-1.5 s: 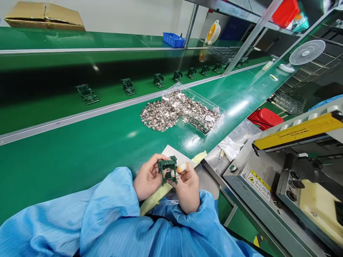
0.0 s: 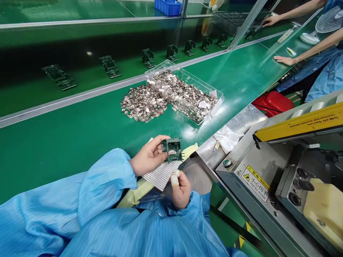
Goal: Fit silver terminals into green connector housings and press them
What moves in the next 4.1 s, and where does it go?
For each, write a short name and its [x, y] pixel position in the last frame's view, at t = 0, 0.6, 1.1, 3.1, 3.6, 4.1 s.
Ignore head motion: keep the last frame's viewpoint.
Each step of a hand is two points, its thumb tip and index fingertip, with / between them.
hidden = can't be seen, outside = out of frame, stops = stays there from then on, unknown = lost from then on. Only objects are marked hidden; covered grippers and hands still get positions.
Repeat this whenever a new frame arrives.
green connector housing: [171, 149] [168, 149] [169, 152] hidden outside outside
green connector housing: hidden hidden outside outside outside [241, 183]
right hand: [172, 175]/[170, 180] [186, 178]/[183, 177] [175, 162]/[171, 157] unknown

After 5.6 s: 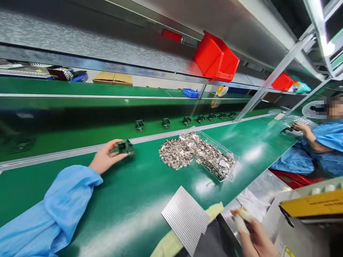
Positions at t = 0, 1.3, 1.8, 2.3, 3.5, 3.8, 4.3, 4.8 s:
green connector housing: [125, 148] [119, 127] stops
green connector housing: [23, 145] [73, 146] [132, 180] [146, 187] [175, 218] [175, 219] [172, 216] [171, 223]
left hand: [128, 153]/[123, 142] [79, 147]/[72, 141] [128, 197]/[124, 162] [148, 198]/[145, 179] [173, 223]/[176, 206] [173, 221]/[175, 208] [173, 219]/[172, 205] [172, 228]/[173, 212]

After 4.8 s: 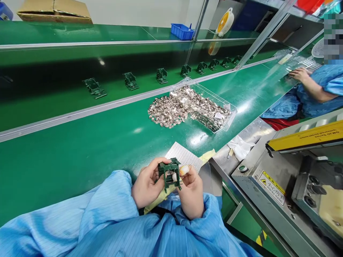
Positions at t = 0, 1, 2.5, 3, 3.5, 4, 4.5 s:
green connector housing: [169, 173] [189, 153] [190, 159] [192, 163] [194, 164] [193, 162] [191, 161]
left hand: [170, 177]/[170, 165] [194, 157]/[192, 147] [193, 160]/[191, 150] [194, 163]/[193, 154] [193, 166]/[194, 156] [192, 165]/[192, 154] [193, 165]/[191, 154]
right hand: [172, 175]/[180, 178] [195, 174]/[191, 178] [212, 184]/[209, 184] [209, 176]/[203, 173] [201, 169]/[198, 164] [198, 166]/[198, 157] [195, 162]/[203, 156]

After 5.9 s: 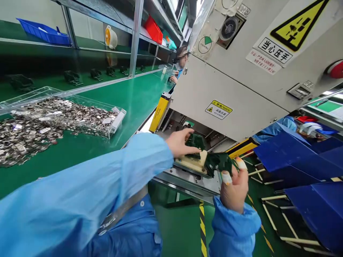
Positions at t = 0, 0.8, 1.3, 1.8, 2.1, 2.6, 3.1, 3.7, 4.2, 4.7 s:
green connector housing: [195, 143] [134, 177] [2, 190] outside outside outside stops
green connector housing: [220, 164] [196, 150] stops
green connector housing: hidden hidden hidden hidden hidden hidden hidden outside outside [5, 204]
small silver terminal: hidden hidden hidden hidden hidden hidden [68, 141] [57, 174] [30, 208] [20, 201]
left hand: [198, 152]/[193, 132] [133, 182]/[141, 164] unknown
right hand: [221, 168]/[234, 157] [226, 188]/[223, 186] [228, 191]/[224, 189] unknown

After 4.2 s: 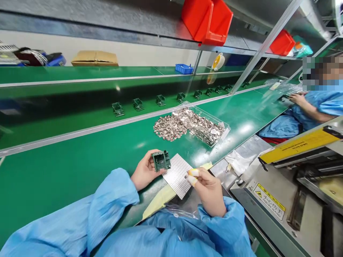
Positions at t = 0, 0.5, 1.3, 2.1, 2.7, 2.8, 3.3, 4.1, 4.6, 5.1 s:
green connector housing: [161, 161] [170, 164] [171, 169] [170, 170] [171, 176] [173, 180] [189, 162] [189, 163] [189, 167] [192, 169]
small silver terminal: [186, 176] [179, 168] hidden hidden hidden hidden hidden hidden hidden hidden
left hand: [167, 173]/[161, 155] [172, 171]/[168, 155] [169, 169]/[169, 159] [170, 171]/[168, 162] [172, 178]/[171, 168] [175, 181]/[173, 171] [192, 167]/[189, 157] [190, 167]/[188, 157] [191, 169]/[188, 160] [191, 173]/[190, 163]
right hand: [189, 178]/[187, 177] [181, 166]/[186, 167] [173, 173]/[179, 166] [171, 170]/[179, 164] [174, 178]/[181, 172] [176, 181]/[184, 175] [191, 186]/[189, 190] [190, 197]/[188, 195] [207, 182]/[206, 182] [195, 176]/[192, 171]

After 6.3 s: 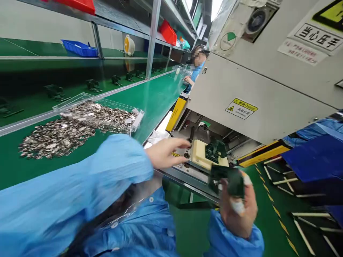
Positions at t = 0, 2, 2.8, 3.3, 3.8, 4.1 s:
green connector housing: [215, 151] outside outside stops
left hand: [187, 162]/[192, 147] outside unknown
right hand: [228, 191]/[234, 172] [143, 164]/[141, 156] [114, 140]/[110, 135] unknown

